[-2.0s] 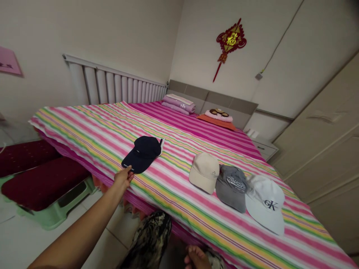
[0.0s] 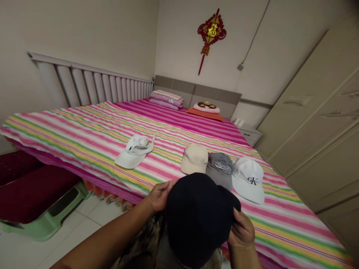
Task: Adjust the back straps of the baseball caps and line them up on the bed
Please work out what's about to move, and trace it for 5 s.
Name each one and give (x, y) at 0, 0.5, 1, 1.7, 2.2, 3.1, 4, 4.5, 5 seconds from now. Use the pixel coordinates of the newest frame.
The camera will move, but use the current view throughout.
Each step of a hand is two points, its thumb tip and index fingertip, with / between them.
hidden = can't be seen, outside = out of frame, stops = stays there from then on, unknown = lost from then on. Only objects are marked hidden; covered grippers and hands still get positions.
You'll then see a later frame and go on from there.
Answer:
navy baseball cap: (200, 217) (204, 217) (205, 217) (206, 235) (197, 241) (190, 248) (185, 245) stops
left hand: (171, 184)/(186, 179) (168, 184)/(179, 179) (174, 184)/(187, 173) (182, 195)/(192, 186) (191, 201)/(197, 195) (189, 208)/(193, 198) (187, 196)/(193, 194) stops
right hand: (230, 208)/(227, 204) (242, 205)/(235, 201) (239, 207)/(233, 204) (245, 233)/(235, 220) (237, 222)/(232, 228) (224, 218)/(220, 220) (206, 203)/(208, 216) (203, 203)/(205, 214) (201, 204)/(202, 215)

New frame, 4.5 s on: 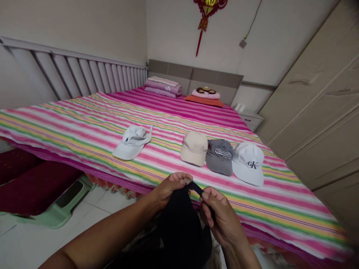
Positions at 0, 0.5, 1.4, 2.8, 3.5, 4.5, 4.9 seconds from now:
left hand: (185, 184)/(190, 180) (186, 185)/(191, 181) (191, 190)/(194, 182) (193, 192)/(196, 183) stops
right hand: (202, 190)/(204, 200) (200, 190)/(201, 201) (199, 186)/(200, 193) (202, 186)/(202, 195) (200, 185)/(202, 195) (198, 189)/(199, 196) (197, 189)/(199, 196)

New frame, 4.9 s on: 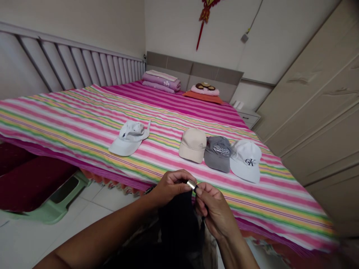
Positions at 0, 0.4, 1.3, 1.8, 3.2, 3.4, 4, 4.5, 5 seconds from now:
navy baseball cap: (180, 228) (180, 228) (181, 227) (181, 228) (179, 232) (178, 232) (178, 230) (181, 225) (196, 232)
left hand: (192, 188)/(195, 182) (192, 188)/(196, 182) (192, 187)/(195, 180) (191, 188)/(194, 181) (192, 189)/(195, 180) (193, 191)/(194, 182) (193, 187)/(194, 183) (196, 182)/(197, 185) (198, 198)/(198, 198)
right hand: (196, 186)/(198, 193) (195, 187)/(197, 194) (197, 185)/(198, 192) (195, 185)/(197, 191) (194, 191)/(203, 193) (194, 191)/(201, 192) (190, 194)/(192, 190) (197, 191)/(196, 193) (198, 197)/(198, 190)

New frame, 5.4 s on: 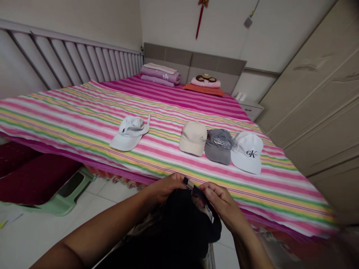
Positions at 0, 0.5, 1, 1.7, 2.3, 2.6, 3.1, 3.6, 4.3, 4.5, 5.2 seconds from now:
left hand: (191, 188)/(191, 190) (191, 190)/(190, 190) (194, 189)/(191, 187) (195, 192)/(194, 190) (198, 185)/(191, 187) (196, 187)/(190, 189) (191, 188)/(187, 188) (198, 168)/(195, 188) (199, 193)/(196, 194) (199, 191)/(197, 194) (198, 188)/(198, 191)
right hand: (203, 188)/(198, 194) (202, 186)/(195, 196) (204, 192)/(205, 203) (202, 189)/(204, 197) (197, 194)/(199, 185) (198, 194)/(197, 194) (199, 196)/(199, 196) (199, 199)/(200, 201) (209, 194)/(208, 204) (210, 192)/(210, 201) (210, 193)/(209, 206)

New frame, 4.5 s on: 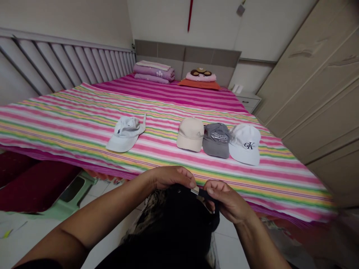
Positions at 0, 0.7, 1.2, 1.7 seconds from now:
right hand: (206, 188)/(208, 196) (206, 188)/(206, 201) (199, 191)/(202, 196) (200, 189)/(204, 195)

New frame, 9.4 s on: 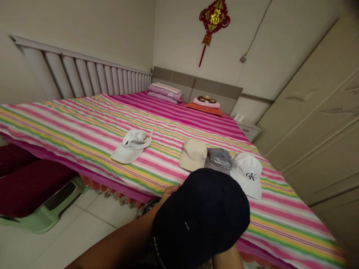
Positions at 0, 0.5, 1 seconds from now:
navy baseball cap: (202, 215) (200, 214) (192, 204)
left hand: (180, 187)/(186, 189) (182, 187)/(189, 189) (176, 179)/(188, 179)

